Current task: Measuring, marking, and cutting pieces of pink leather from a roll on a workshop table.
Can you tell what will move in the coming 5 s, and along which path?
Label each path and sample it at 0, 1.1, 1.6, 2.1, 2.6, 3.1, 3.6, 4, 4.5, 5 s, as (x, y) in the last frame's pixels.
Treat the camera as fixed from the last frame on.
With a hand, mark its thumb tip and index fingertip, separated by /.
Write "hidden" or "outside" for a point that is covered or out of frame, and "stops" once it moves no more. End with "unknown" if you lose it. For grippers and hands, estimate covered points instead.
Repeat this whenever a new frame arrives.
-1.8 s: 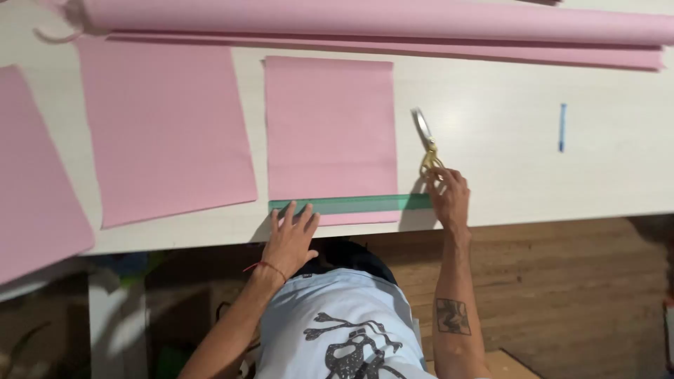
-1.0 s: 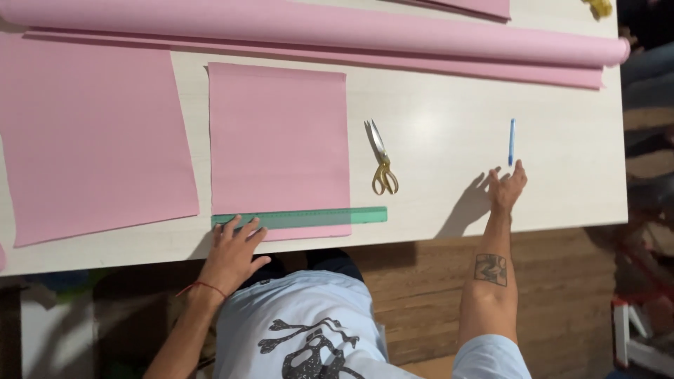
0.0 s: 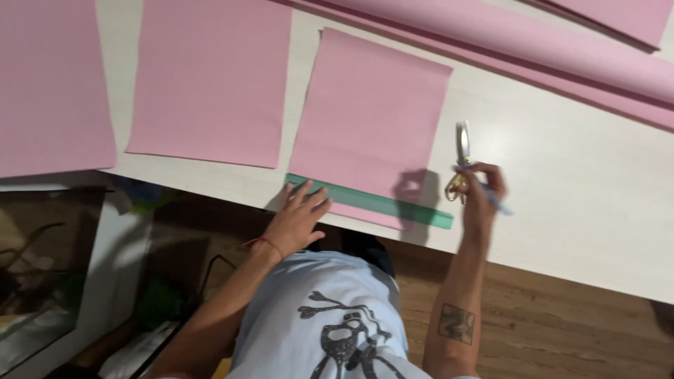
blue pen: (484, 189) (359, 183) (356, 185) (387, 186) (403, 196) stops
right hand: (465, 169)/(470, 169) (350, 183)/(357, 180) (346, 185)/(354, 183) (375, 184)/(381, 181) (387, 193)/(397, 192) stops

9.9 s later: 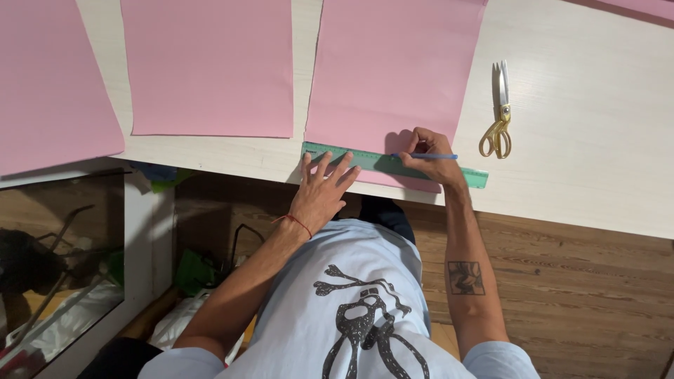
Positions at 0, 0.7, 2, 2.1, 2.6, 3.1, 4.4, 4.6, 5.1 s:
blue pen: (424, 157) (424, 157) (480, 183) (452, 186) (441, 181) (504, 199) (513, 190) stops
green transparent ruler: (395, 165) (395, 165) (395, 165) (395, 165) (373, 164) (442, 189) (457, 186) stops
left hand: (344, 207)/(358, 169) (344, 207)/(358, 170) (342, 207)/(353, 169) (342, 209)/(351, 171) (346, 200)/(347, 175) (358, 198)/(351, 175) (376, 217)/(376, 179) stops
right hand: (399, 156)/(414, 155) (398, 157)/(413, 156) (487, 165)/(475, 156) (451, 171)/(445, 159) (431, 182)/(436, 160) (490, 207)/(495, 186) (502, 203)/(511, 183) stops

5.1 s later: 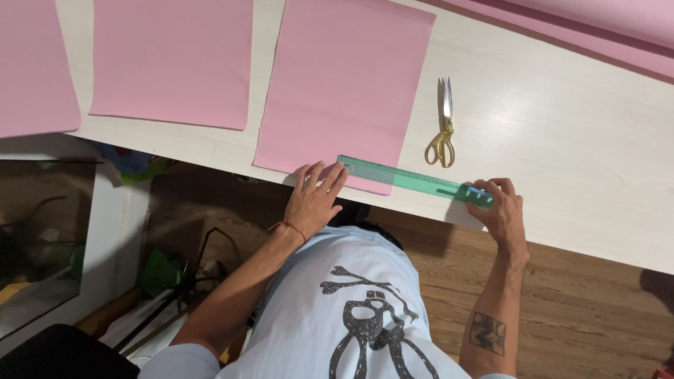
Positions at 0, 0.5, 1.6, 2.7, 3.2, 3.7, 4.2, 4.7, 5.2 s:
gold-handled scissors: (447, 124) (447, 124) (447, 124) (447, 124) (447, 124) (462, 80) (479, 57) (482, 74) (482, 74)
blue pen: (477, 192) (469, 189) (405, 169) (466, 192) (412, 190) (425, 129) (428, 90) (419, 92) (426, 89)
green transparent ruler: (416, 181) (409, 178) (340, 157) (399, 179) (405, 180) (437, 123) (449, 85) (443, 86) (443, 84)
small pink leather rectangle: (342, 94) (342, 94) (342, 94) (342, 94) (336, 94) (345, 86) (342, 102) (342, 111) (342, 111)
left hand: (340, 209)/(343, 171) (340, 205)/(335, 167) (280, 161)/(265, 141) (278, 160)/(270, 145) (329, 169)/(318, 127) (321, 169)/(325, 113) (326, 173)/(325, 125) (367, 111)/(363, 62) (368, 109)/(365, 66)
right hand: (466, 205)/(472, 187) (461, 206)/(468, 186) (399, 183)/(406, 161) (451, 207)/(460, 189) (404, 192)/(408, 170) (430, 127)/(425, 113) (437, 92)/(433, 72) (421, 92)/(421, 73) (426, 96)/(429, 73)

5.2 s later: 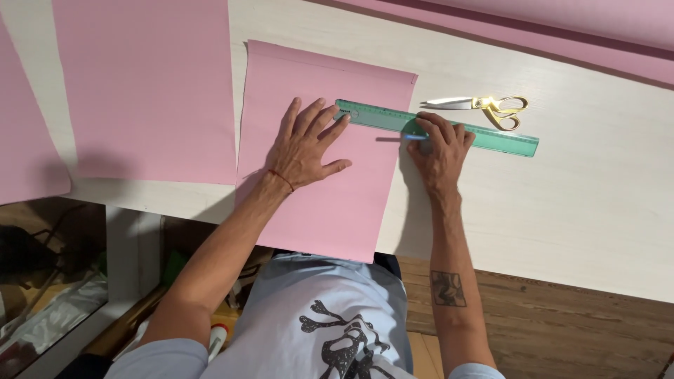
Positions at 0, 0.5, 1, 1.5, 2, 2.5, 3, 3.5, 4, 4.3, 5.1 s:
blue pen: (416, 137) (419, 139) (392, 104) (376, 102) (398, 96) (434, 157) (430, 171) (353, 186) (343, 189) (340, 192) (347, 193)
green transparent ruler: (437, 127) (438, 129) (441, 132) (441, 132) (441, 132) (440, 138) (414, 181) (326, 167) (321, 165) (315, 169) (313, 168)
left hand: (351, 165)/(346, 118) (351, 165)/(347, 120) (353, 170)/(347, 128) (349, 168)/(345, 121) (350, 168)/(348, 121) (350, 165)/(343, 119) (343, 159)/(340, 113) (346, 158)/(346, 127) (324, 196)/(327, 125) (317, 201)/(320, 129) (314, 201)/(316, 130)
right hand: (417, 143)/(419, 122) (417, 143)/(419, 121) (367, 94)/(367, 96) (345, 102)/(360, 101) (363, 90)/(374, 91) (428, 159)/(437, 133) (417, 189)/(418, 176) (363, 178)/(363, 157) (364, 183)/(367, 162) (362, 183)/(364, 162) (368, 182)/(369, 164)

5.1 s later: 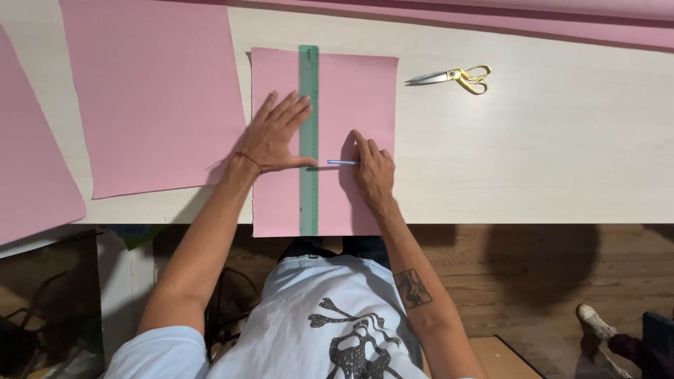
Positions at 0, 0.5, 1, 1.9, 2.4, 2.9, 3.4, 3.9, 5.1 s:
blue pen: (343, 162) (348, 161) (351, 158) (351, 159) (350, 157) (399, 152) (423, 161) (426, 161) (430, 173)
green transparent ruler: (309, 141) (326, 143) (327, 139) (328, 141) (327, 139) (332, 141) (341, 143) stops
left hand: (314, 168)/(306, 102) (333, 174)/(327, 107) (332, 177)/(327, 107) (332, 178)/(327, 108) (332, 178)/(327, 106) (332, 176)/(332, 107) (334, 170)/(331, 102) (339, 165)/(332, 102) (338, 161)/(338, 110)
right hand: (361, 148)/(358, 131) (361, 148)/(360, 130) (362, 145)/(361, 129) (360, 146)/(360, 131) (359, 144)/(360, 130) (396, 142)/(392, 129) (437, 156)/(447, 145) (435, 157)/(446, 147) (441, 171)/(452, 162)

